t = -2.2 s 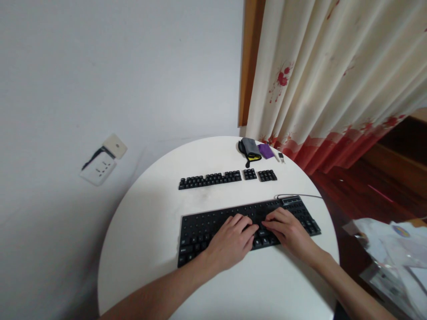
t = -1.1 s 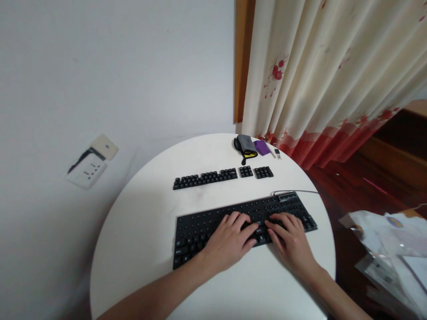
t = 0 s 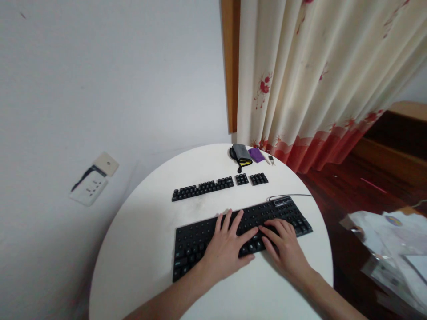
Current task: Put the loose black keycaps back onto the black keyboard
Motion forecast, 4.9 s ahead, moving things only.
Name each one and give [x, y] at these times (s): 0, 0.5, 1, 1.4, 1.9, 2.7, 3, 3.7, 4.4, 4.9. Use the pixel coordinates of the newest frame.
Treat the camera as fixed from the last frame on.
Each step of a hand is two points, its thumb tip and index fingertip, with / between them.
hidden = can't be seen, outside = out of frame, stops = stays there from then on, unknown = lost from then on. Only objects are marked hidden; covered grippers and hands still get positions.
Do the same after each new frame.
black keycap: hidden hidden hidden hidden hidden [256, 192] [276, 222] [279, 227] [280, 227] hidden
black keycap: hidden hidden hidden hidden [260, 180] [260, 189] [279, 200] [284, 222] [284, 225] hidden
left hand: [251, 258]/[258, 228] [235, 261]/[248, 233] [238, 264]/[247, 230] [243, 212]/[246, 200] [258, 185]/[257, 184] [256, 194]/[258, 193] [279, 221]/[283, 221] [279, 225]/[284, 228] [280, 230]/[283, 229] [280, 231]/[281, 232]
right hand: [266, 238]/[259, 228] [271, 244]/[263, 232] [285, 233]/[277, 226] [280, 196]/[274, 192] [263, 184]/[258, 182] [262, 191]/[261, 190] [281, 201]/[278, 201] [289, 223]/[281, 223] [290, 231]/[281, 223] [290, 231]/[281, 224]

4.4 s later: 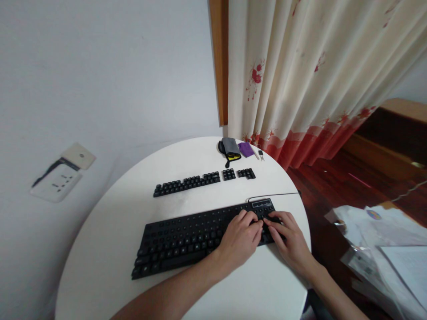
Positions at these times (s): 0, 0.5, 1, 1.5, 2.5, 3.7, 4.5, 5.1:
black keycap: hidden hidden hidden hidden [247, 176] [269, 223] [273, 221] hidden
black keycap: hidden hidden hidden hidden [252, 176] [278, 216] [277, 219] hidden
left hand: [261, 229]/[265, 227] [261, 229]/[263, 230] [254, 229]/[264, 224] [254, 230]/[264, 226] [249, 183]/[249, 179] [274, 221]/[276, 224] [274, 227]/[275, 223] [219, 209]/[226, 206]
right hand: [272, 229]/[263, 221] [271, 229]/[263, 222] [273, 230]/[265, 223] [272, 230]/[264, 223] [256, 180]/[251, 175] [283, 221]/[276, 214] [282, 223]/[273, 217] [287, 229]/[278, 218]

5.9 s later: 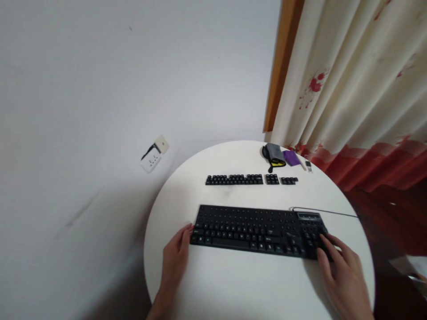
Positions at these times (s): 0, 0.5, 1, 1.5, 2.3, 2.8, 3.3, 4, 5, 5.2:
black keyboard: [259, 231] [277, 223] stops
black keycap: [208, 183] [208, 183] hidden hidden [207, 187] [207, 197] [218, 215] [218, 216] stops
black keycap: hidden hidden hidden hidden [211, 187] [212, 197] [230, 202] [230, 205] [224, 217] [223, 217]
left hand: [189, 231]/[191, 226] [212, 245]/[216, 230] [204, 185]/[206, 183] [204, 185]/[207, 183] [206, 188]/[210, 186] [208, 197]/[210, 195] [219, 218]/[222, 217] [219, 220]/[222, 218] [219, 219]/[218, 211] [219, 218]/[222, 203]
right hand: [320, 253]/[321, 237] [333, 235]/[334, 222] [340, 235]/[341, 221] [270, 208]/[266, 198] [213, 189]/[213, 190] [214, 196]/[213, 198] [233, 205]/[232, 206] [232, 206]/[231, 207] [226, 221]/[223, 223] [225, 221]/[223, 223]

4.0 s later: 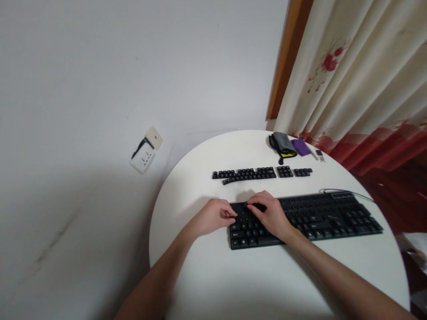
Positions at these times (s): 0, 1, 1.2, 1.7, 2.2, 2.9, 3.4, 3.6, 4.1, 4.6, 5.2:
black keycap: [246, 204] [241, 218] [240, 218] [240, 219] [240, 219] [242, 217] [241, 219] [241, 219] hidden hidden hidden
black keycap: [224, 182] [224, 182] [224, 182] [224, 182] [224, 182] [224, 182] [224, 182] [224, 182] [225, 183] [226, 184] [227, 191]
black keycap: [228, 180] [228, 180] [228, 180] [228, 180] [228, 180] [228, 180] [228, 180] [228, 180] [229, 182] [230, 183] [232, 191]
left hand: [236, 222]/[238, 219] [235, 220]/[232, 211] [235, 220]/[235, 202] [236, 220]/[239, 205] [237, 220]/[238, 204] [235, 219]/[238, 205] [238, 218]/[239, 203] [237, 219]/[239, 203] [226, 187]/[226, 177] [227, 190]/[232, 182] [231, 193]/[232, 182]
right hand: [249, 206]/[248, 207] [243, 223]/[240, 225] [243, 224]/[240, 225] [244, 223]/[240, 226] [243, 224]/[241, 225] [246, 219]/[241, 220] [250, 220]/[241, 222] stops

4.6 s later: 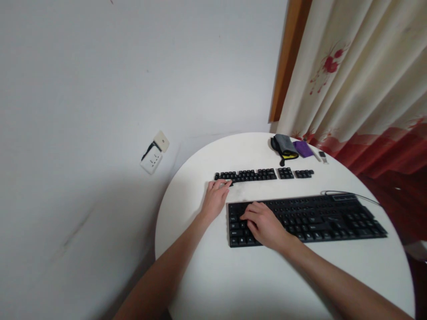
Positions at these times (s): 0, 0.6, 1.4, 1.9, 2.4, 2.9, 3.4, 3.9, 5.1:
black keycap: [227, 185] [228, 191] [228, 191] [235, 199] [242, 210] [248, 216] [247, 217] stops
black keycap: [231, 184] [233, 191] [233, 191] [240, 198] [249, 204] [255, 201] [254, 204] [251, 217] [251, 219]
left hand: [228, 190]/[233, 182] [232, 193]/[233, 183] [233, 194]/[234, 188] [238, 200]/[240, 194] [248, 213]/[249, 209] [248, 219]/[255, 219] [249, 219]/[250, 220] stops
right hand: [249, 220]/[241, 223] [249, 221]/[241, 223] [250, 221]/[242, 222] [251, 209]/[247, 205] [255, 206]/[248, 205] [258, 202]/[253, 203] [256, 206]/[252, 207] [252, 218]/[253, 222] [254, 219]/[253, 224]

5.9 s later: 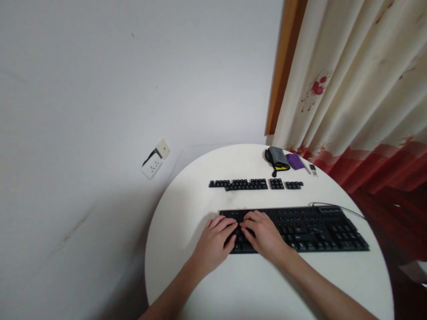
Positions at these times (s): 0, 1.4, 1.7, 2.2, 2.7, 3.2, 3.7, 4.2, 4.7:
black keycap: [228, 189] [228, 189] [228, 189] [228, 189] [228, 188] [228, 191] [233, 195] [246, 215] [249, 222]
black keycap: [232, 188] [232, 188] [232, 188] [232, 188] [232, 189] [233, 191] [238, 196] [252, 218] [259, 214]
left hand: [234, 235]/[241, 226] [234, 237]/[239, 227] [229, 215]/[233, 208] [230, 191]/[231, 186] [230, 191]/[233, 189] [231, 193]/[232, 189] [237, 198]/[238, 195] [251, 218]/[252, 215] [251, 226]/[254, 222]
right hand: [244, 228]/[241, 230] [244, 232]/[241, 232] [245, 232]/[240, 230] [245, 232]/[239, 229] [246, 232]/[240, 229] [245, 232]/[240, 230] [252, 221]/[245, 217] [253, 219]/[250, 221] [259, 213]/[258, 213]

